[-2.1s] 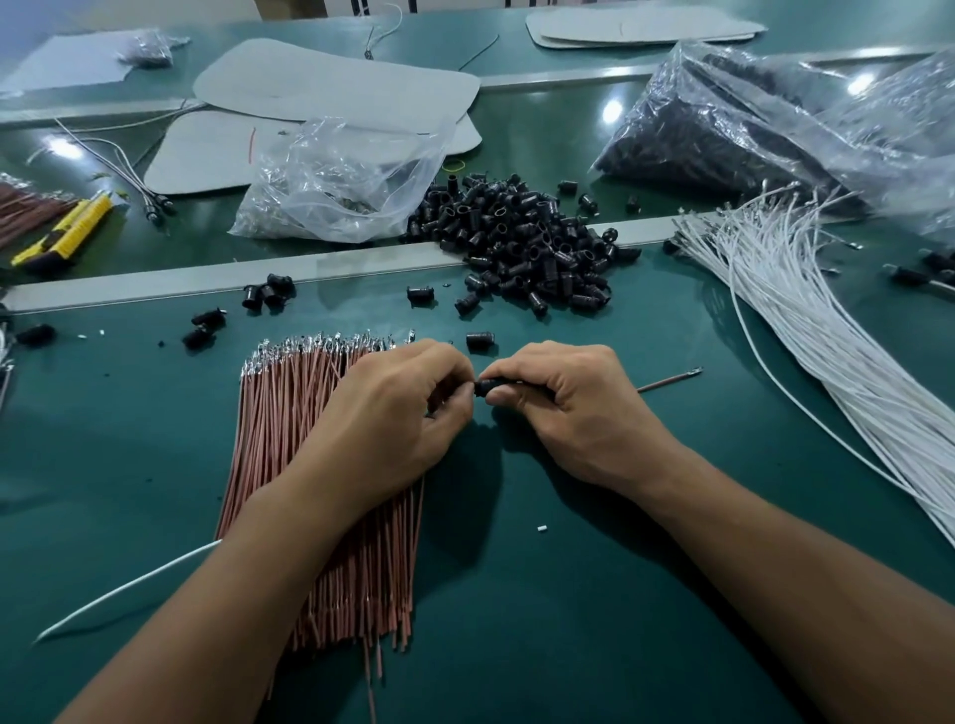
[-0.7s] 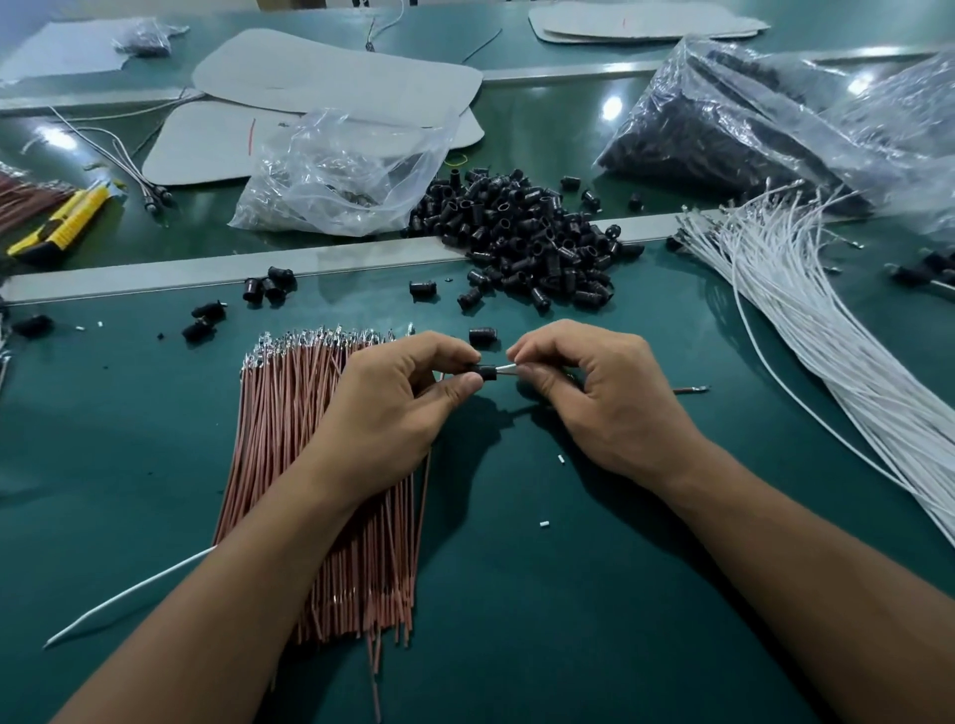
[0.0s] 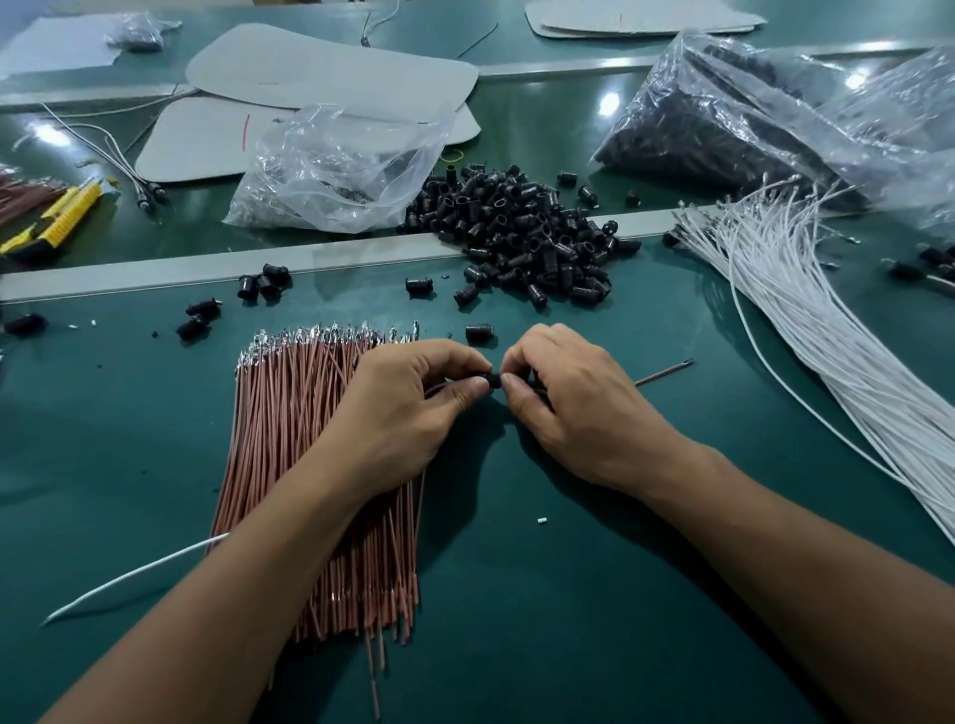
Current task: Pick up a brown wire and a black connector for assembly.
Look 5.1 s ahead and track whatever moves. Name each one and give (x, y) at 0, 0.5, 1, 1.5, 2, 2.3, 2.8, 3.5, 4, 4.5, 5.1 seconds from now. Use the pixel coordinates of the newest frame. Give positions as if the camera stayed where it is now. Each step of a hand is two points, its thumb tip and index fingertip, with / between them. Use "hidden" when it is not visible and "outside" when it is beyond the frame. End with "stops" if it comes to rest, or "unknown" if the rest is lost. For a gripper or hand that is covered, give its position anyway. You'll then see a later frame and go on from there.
white wire: (212, 540) (212, 541) (222, 537) (224, 533) (223, 534) (222, 534) (233, 527) (235, 508) (232, 518) (225, 512) (256, 508)
brown wire: (646, 379) (659, 382) (655, 386) (672, 390) (670, 394) (654, 394) (657, 394) (659, 389) (654, 390) (670, 395) (665, 396)
left hand: (484, 384)/(493, 370) (480, 384)/(485, 363) (487, 384)/(491, 368) (486, 385)/(481, 360) (486, 386)/(483, 360) (487, 381)/(483, 359) (485, 378)/(488, 353) (475, 377)/(468, 380) (477, 378)/(459, 393) (469, 372)/(472, 363) (479, 369)/(469, 369)
right hand: (506, 375)/(513, 381) (510, 367)/(512, 372) (510, 376)/(512, 379) (512, 372)/(509, 367) (512, 373)/(514, 373) (511, 369)/(513, 374) (499, 386)/(489, 354) (502, 382)/(491, 379) (491, 391)/(480, 375) (499, 370)/(497, 361) (498, 374)/(502, 360)

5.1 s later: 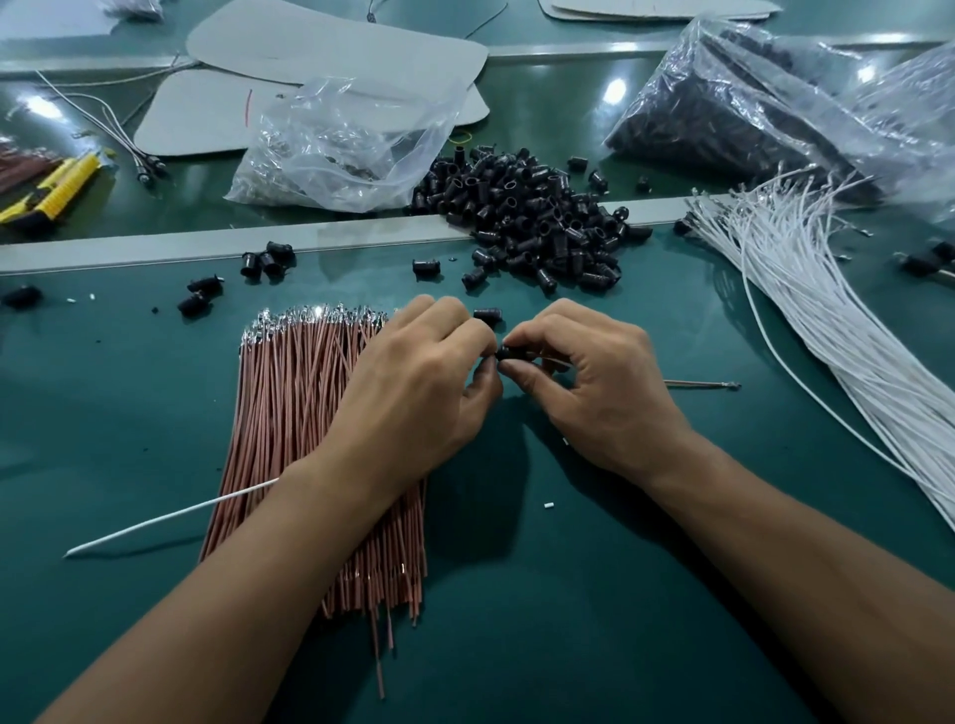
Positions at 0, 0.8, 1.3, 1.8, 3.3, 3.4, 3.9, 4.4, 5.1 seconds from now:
white wire: (260, 487) (275, 477) (278, 477) (247, 484) (275, 481) (278, 484) (226, 482) (145, 505) (405, 476)
brown wire: (676, 384) (684, 382) (683, 392) (685, 399) (681, 398) (682, 398) (688, 400) (693, 392) (699, 397)
left hand: (488, 352)/(477, 352) (493, 355)/(483, 366) (485, 339)/(474, 356) (495, 359)/(498, 334) (492, 366)/(464, 381) (493, 365)/(468, 381) (489, 364)/(475, 372) (489, 372)/(458, 391) (466, 374)/(471, 400)
right hand: (507, 358)/(511, 344) (509, 360)/(508, 350) (503, 353)/(499, 343) (508, 355)/(504, 342) (510, 364)/(503, 356) (510, 365)/(506, 355) (510, 366)/(505, 357) (510, 376)/(500, 370) (517, 362)/(518, 343)

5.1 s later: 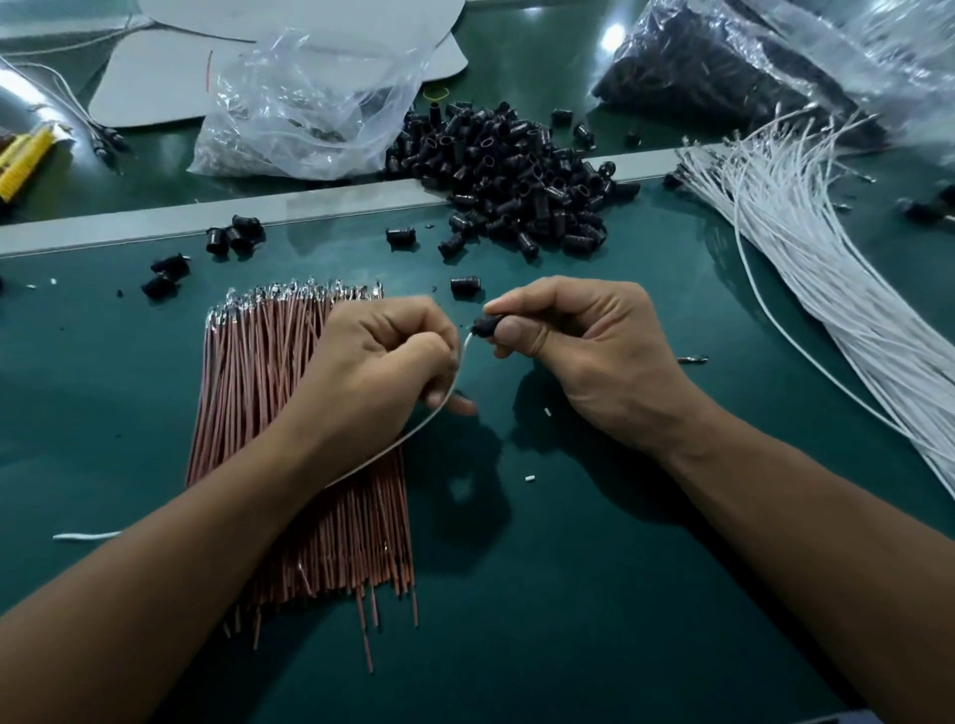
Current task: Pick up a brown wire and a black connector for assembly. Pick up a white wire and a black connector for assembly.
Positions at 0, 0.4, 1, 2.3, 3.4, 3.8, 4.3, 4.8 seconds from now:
white wire: (380, 452) (96, 545) (107, 542) (86, 547) (130, 504) (146, 503) (149, 501) (160, 501)
brown wire: (683, 360) (689, 362) (690, 351) (659, 327) (678, 328) (687, 324) (528, 323) (671, 341)
black connector: (485, 325) (485, 317) (480, 325) (490, 339) (485, 342) (473, 338) (464, 331) (475, 339)
left hand: (440, 345)/(446, 372) (466, 328)/(471, 308) (479, 342)/(479, 318) (484, 348)/(492, 347) (465, 342)/(467, 344) (491, 350)/(489, 322) (476, 343)/(473, 328) (477, 344)/(487, 335)
right hand: (495, 331)/(493, 310) (497, 319)/(495, 304) (511, 327)/(511, 333) (510, 333)/(515, 340) (499, 354)/(493, 322) (508, 341)/(509, 333) (550, 321)/(546, 324) (496, 332)/(499, 338)

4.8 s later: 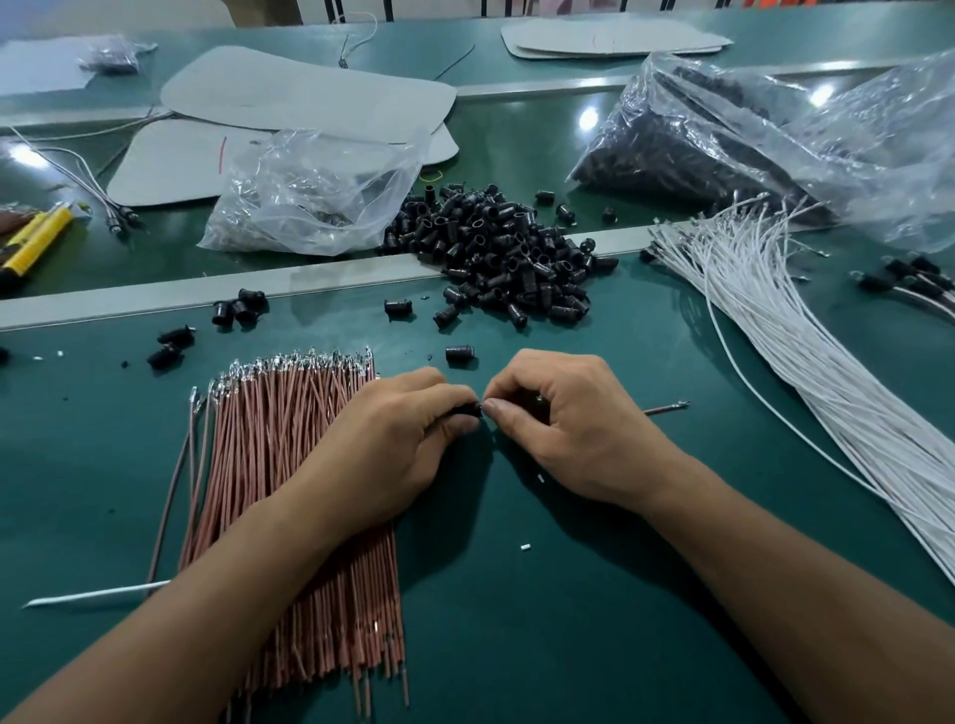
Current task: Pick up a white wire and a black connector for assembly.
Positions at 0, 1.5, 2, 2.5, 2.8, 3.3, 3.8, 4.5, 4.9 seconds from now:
white wire: (152, 585) (349, 535) (345, 537) (345, 535) (348, 522) (331, 533) (325, 571) (324, 573) (465, 350)
brown wire: (654, 411) (641, 409) (646, 407) (640, 408) (650, 407) (646, 414) (642, 412) (649, 412) (739, 387)
left hand: (470, 414)/(480, 404) (471, 407)/(482, 401) (471, 412)/(488, 401) (475, 410)/(475, 401) (477, 407)/(463, 378) (458, 397)/(455, 402) (454, 416)/(427, 435) (491, 413)/(481, 364) (371, 358)/(376, 357)
right hand: (489, 402)/(491, 408) (489, 399)/(491, 405) (489, 407)/(484, 404) (487, 399)/(483, 408) (485, 397)/(476, 382) (489, 397)/(484, 395) (489, 405)/(484, 405) (486, 404)/(478, 370) (589, 345)/(568, 337)

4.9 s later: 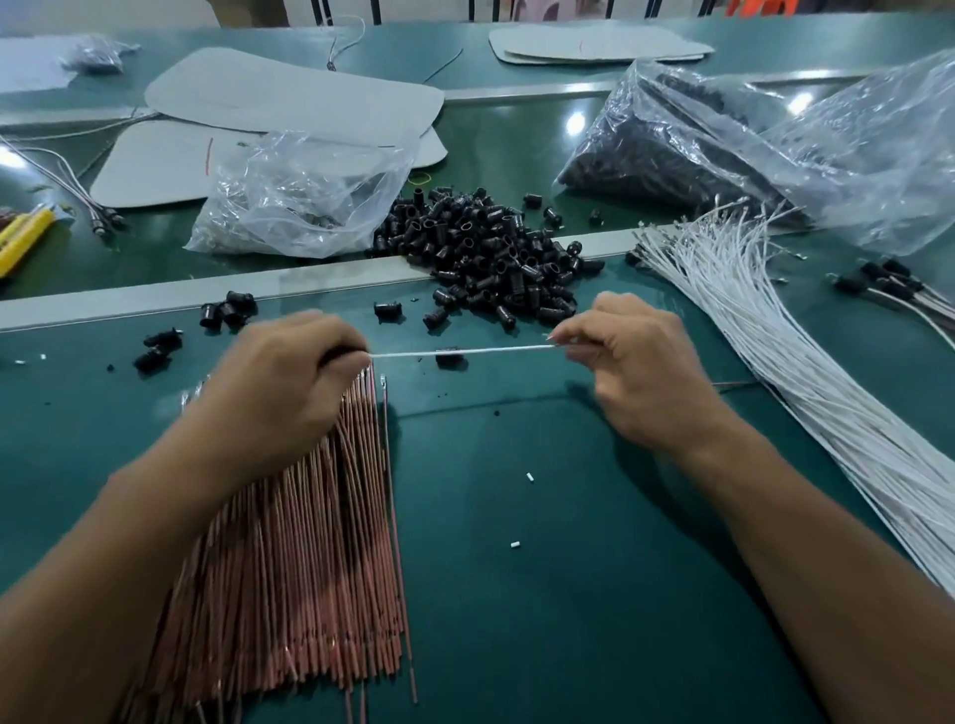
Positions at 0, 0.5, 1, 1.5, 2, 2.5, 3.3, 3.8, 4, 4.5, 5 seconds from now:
white wire: (455, 351) (450, 331) (491, 334) stops
brown wire: (722, 385) (716, 397) (709, 411) (594, 396) (495, 384) (678, 398) (676, 397) (667, 397) (659, 398) (657, 401) (652, 403)
black connector: hidden hidden hidden hidden hidden hidden (462, 354) (460, 369) (474, 379) stops
left hand: (362, 358)/(366, 358) (264, 316)/(270, 304) (540, 348)/(533, 364) (502, 378)/(485, 389) (485, 376)/(475, 399) (424, 280)/(419, 282) (453, 365)/(456, 345) (462, 380)/(466, 358) (474, 390)/(479, 367) (477, 391)/(476, 368) (480, 394)/(484, 373)
right hand: (577, 345)/(557, 337) (612, 314)/(607, 299) (525, 345)/(524, 348) (509, 379)/(515, 392) (500, 386)/(499, 391) (515, 371)/(525, 368) (513, 361)/(513, 370) (505, 374)/(505, 384) (498, 377)/(495, 384) (497, 370)/(490, 365) (494, 378)/(495, 369)

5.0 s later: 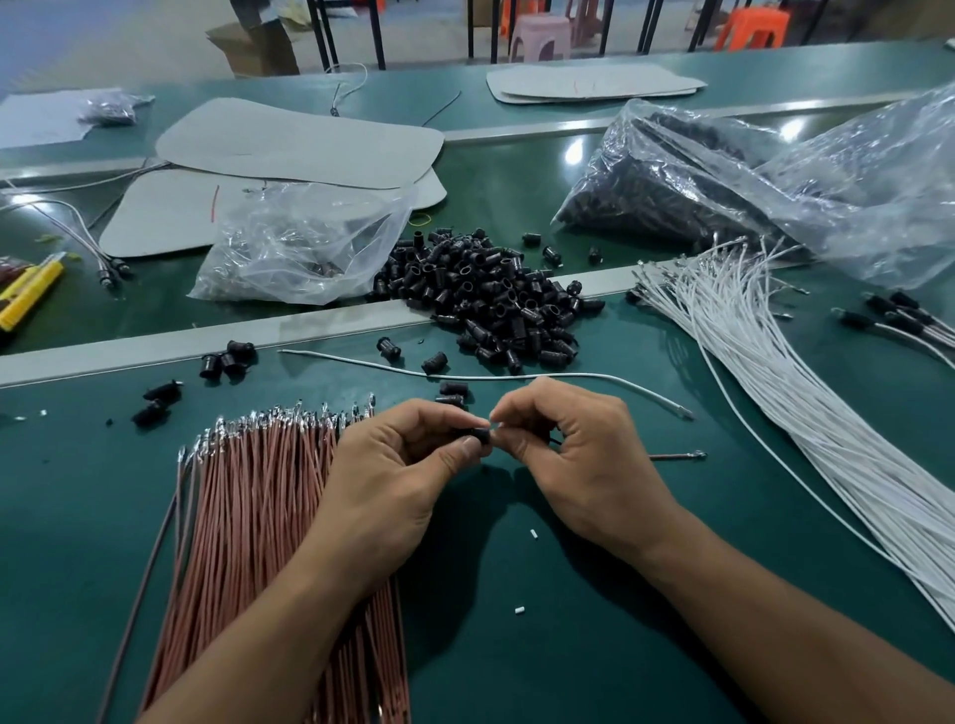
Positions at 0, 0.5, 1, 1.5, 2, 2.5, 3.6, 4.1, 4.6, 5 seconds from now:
brown wire: (658, 457) (661, 467) (660, 474) (667, 462) (658, 459) (641, 436) (672, 450) (655, 454) stops
black connector: (476, 436) (476, 440) (475, 438) (439, 435) (471, 453) (473, 463) (449, 425) (464, 434) (471, 437) (474, 438)
left hand: (479, 450)/(484, 426) (478, 449)/(482, 426) (476, 447)/(477, 429) (430, 406)/(458, 414) (470, 439)/(470, 444) (468, 443)/(469, 457) (439, 431)/(447, 422) (462, 449)/(462, 421) (472, 452)/(467, 425) (471, 452)/(478, 428)
right hand: (494, 430)/(495, 422) (497, 432)/(494, 435) (492, 430)/(492, 435) (506, 417)/(509, 425) (486, 432)/(483, 437) (490, 442)/(487, 448) (507, 432)/(505, 419) (502, 425)/(499, 427) stops

